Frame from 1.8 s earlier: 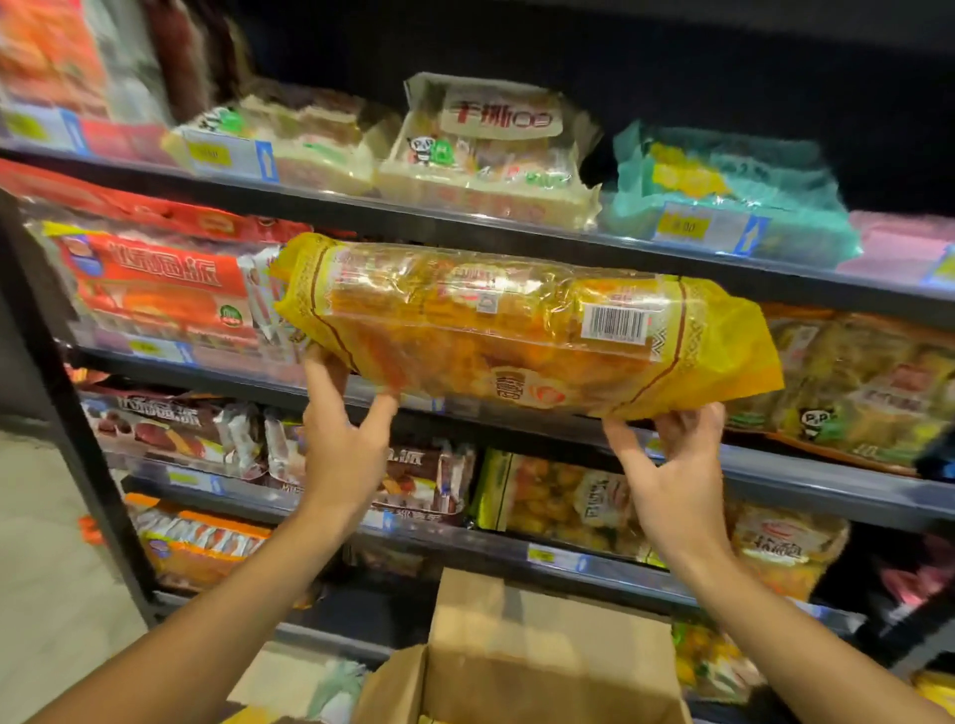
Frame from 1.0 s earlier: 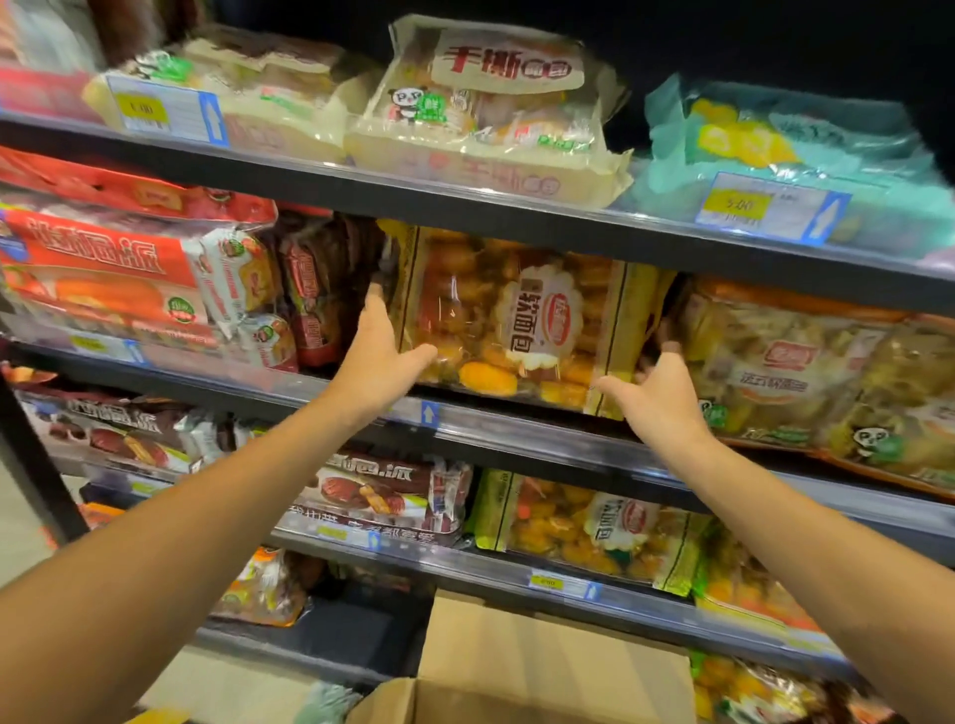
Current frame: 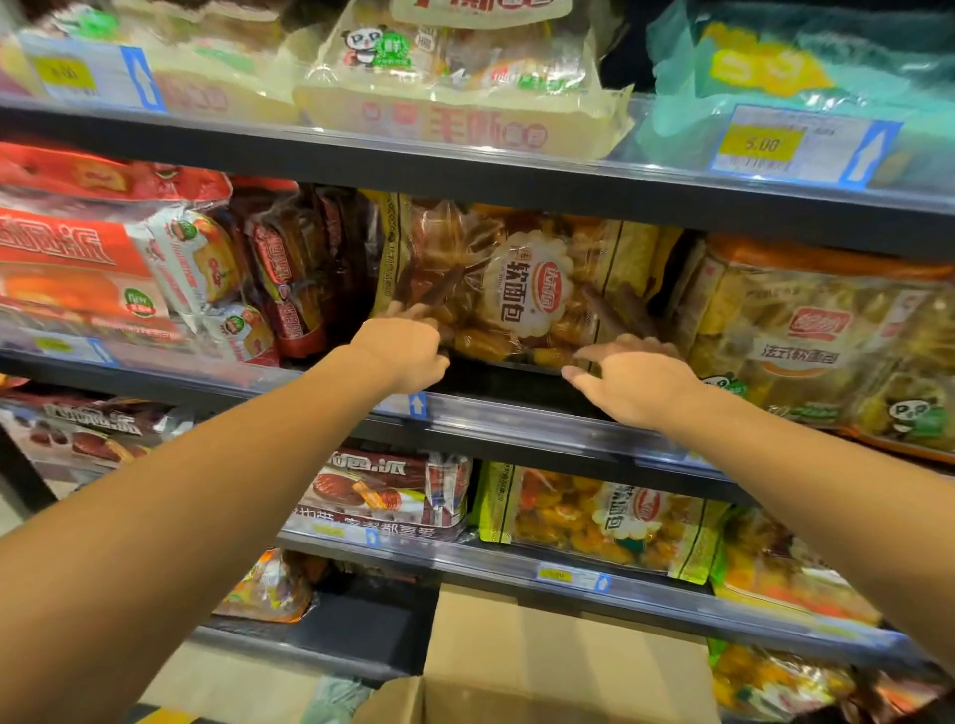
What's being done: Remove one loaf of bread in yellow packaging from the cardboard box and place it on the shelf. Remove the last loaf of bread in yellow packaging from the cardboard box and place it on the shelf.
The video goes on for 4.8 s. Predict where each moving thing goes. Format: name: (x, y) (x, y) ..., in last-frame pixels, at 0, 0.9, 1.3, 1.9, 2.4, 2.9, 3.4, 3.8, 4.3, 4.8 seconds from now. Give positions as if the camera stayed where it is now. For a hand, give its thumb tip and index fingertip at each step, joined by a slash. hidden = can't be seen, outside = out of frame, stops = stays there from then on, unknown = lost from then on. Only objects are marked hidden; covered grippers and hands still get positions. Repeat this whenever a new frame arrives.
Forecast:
yellow bag of soft bread: hidden outside outside outside outside outside outside (574, 707) (535, 473) (543, 290)
left hand: (441, 356)/(421, 345) (494, 715)/(490, 634) outside outside outside outside outside (441, 708)/(420, 645) (342, 482)/(324, 431) (316, 293)/(280, 251)
right hand: (568, 367)/(575, 355) outside/(615, 672) outside outside outside outside outside outside (678, 581)/(718, 531) (665, 376)/(741, 326)

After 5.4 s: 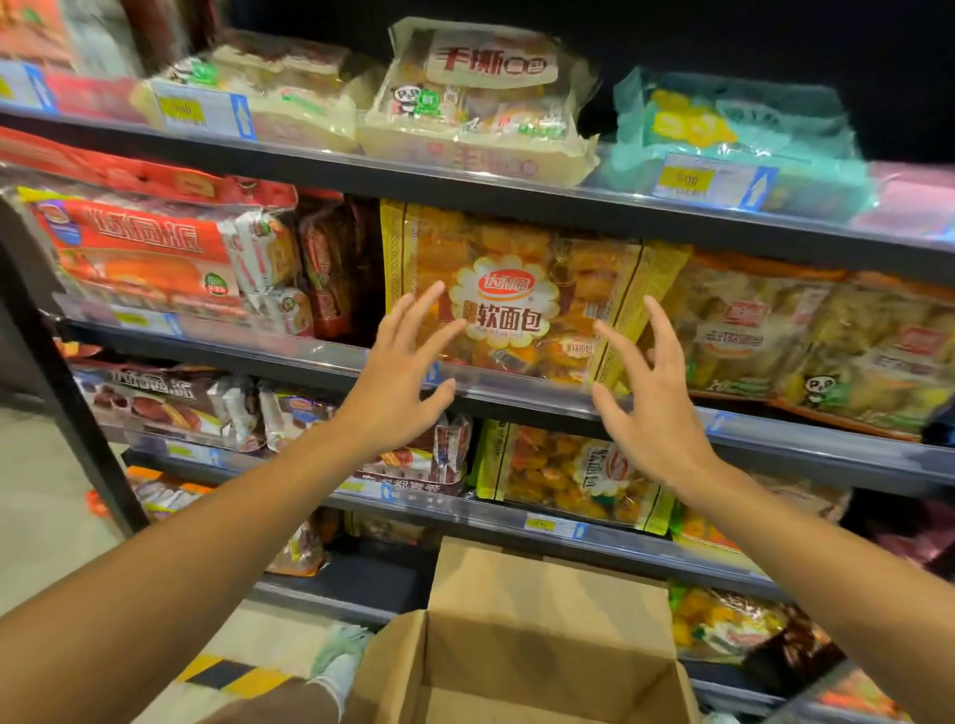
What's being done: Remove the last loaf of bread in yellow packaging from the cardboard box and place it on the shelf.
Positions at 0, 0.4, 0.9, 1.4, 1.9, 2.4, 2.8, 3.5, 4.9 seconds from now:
yellow bag of soft bread: (522, 303) (516, 291) (511, 287) (508, 292) (486, 289) stops
left hand: (456, 379)/(465, 322) (489, 355)/(493, 310) (502, 349)/(503, 310) (507, 353)/(507, 311) (734, 381)/(751, 331) (748, 362)/(716, 338) (758, 376)/(735, 351) (785, 370)/(772, 323) (722, 531)/(744, 499)
right hand: (595, 380)/(601, 320) (573, 358)/(572, 323) (548, 362)/(540, 321) (581, 351)/(574, 311) (865, 400)/(879, 361) (851, 379)/(869, 338) (855, 382)/(866, 357) (882, 386)/(894, 347) (766, 532)/(768, 518)

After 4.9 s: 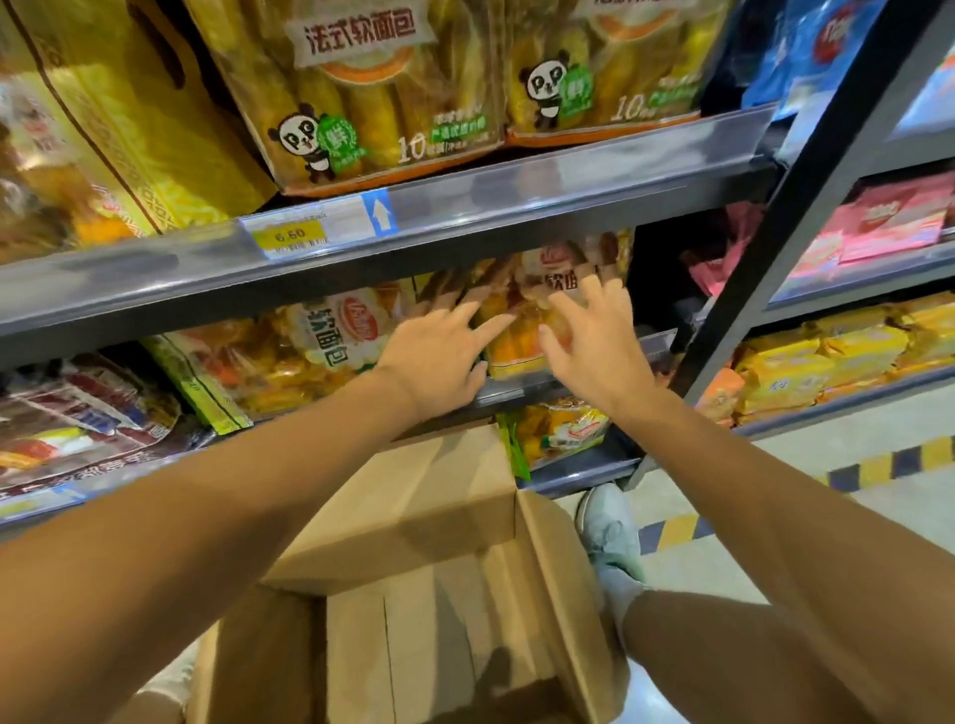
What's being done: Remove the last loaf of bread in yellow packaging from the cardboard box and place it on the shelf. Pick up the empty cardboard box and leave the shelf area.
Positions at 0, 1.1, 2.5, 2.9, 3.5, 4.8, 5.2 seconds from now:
open cardboard box: (418, 612) (418, 612) (418, 612) (418, 612) (418, 612) (430, 633) (426, 646)
left hand: (494, 352)/(514, 299) (273, 416)/(274, 366) (261, 429)/(266, 368) (248, 450)/(248, 388) (241, 636)/(242, 550) outside/(184, 697) outside/(190, 698)
right hand: (547, 330)/(552, 308) (410, 395)/(391, 351) (373, 370)/(387, 353) (390, 383)/(384, 346) (477, 550)/(460, 475) (491, 698)/(540, 552) (480, 697)/(523, 568)

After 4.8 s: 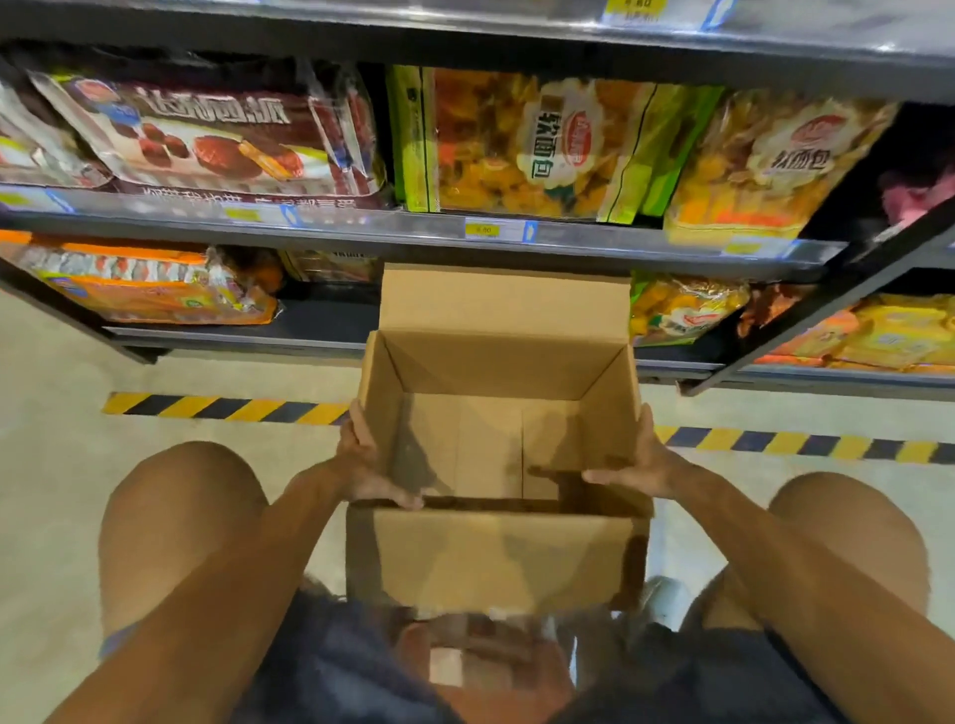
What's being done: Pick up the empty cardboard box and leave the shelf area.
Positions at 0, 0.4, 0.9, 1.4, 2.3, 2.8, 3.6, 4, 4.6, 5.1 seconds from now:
open cardboard box: (500, 440) (497, 444) (495, 452) (508, 458) (858, 533) outside hidden hidden hidden hidden
left hand: (421, 503)/(347, 402) (418, 503)/(350, 404) (402, 530)/(371, 415) (405, 544)/(376, 429) outside/(713, 293) unknown
right hand: (581, 473)/(637, 396) (580, 465)/(624, 401) (594, 536)/(626, 434) (612, 541)/(656, 439) unknown

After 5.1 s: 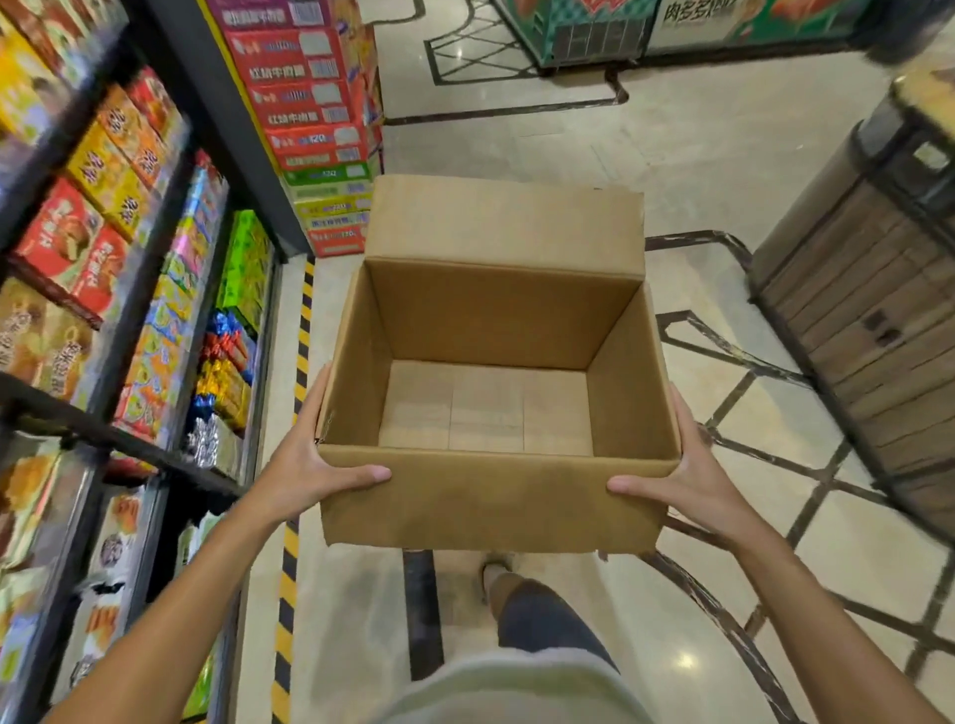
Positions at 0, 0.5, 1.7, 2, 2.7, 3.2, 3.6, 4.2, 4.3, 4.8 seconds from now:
open cardboard box: (498, 370) (511, 149) outside outside outside outside outside outside outside outside
left hand: (388, 472)/(329, 360) (449, 201)/(396, 147) outside outside outside outside outside outside outside outside/(461, 1)
right hand: (612, 487)/(662, 379) (589, 217)/(622, 157) outside outside outside outside outside outside outside outside

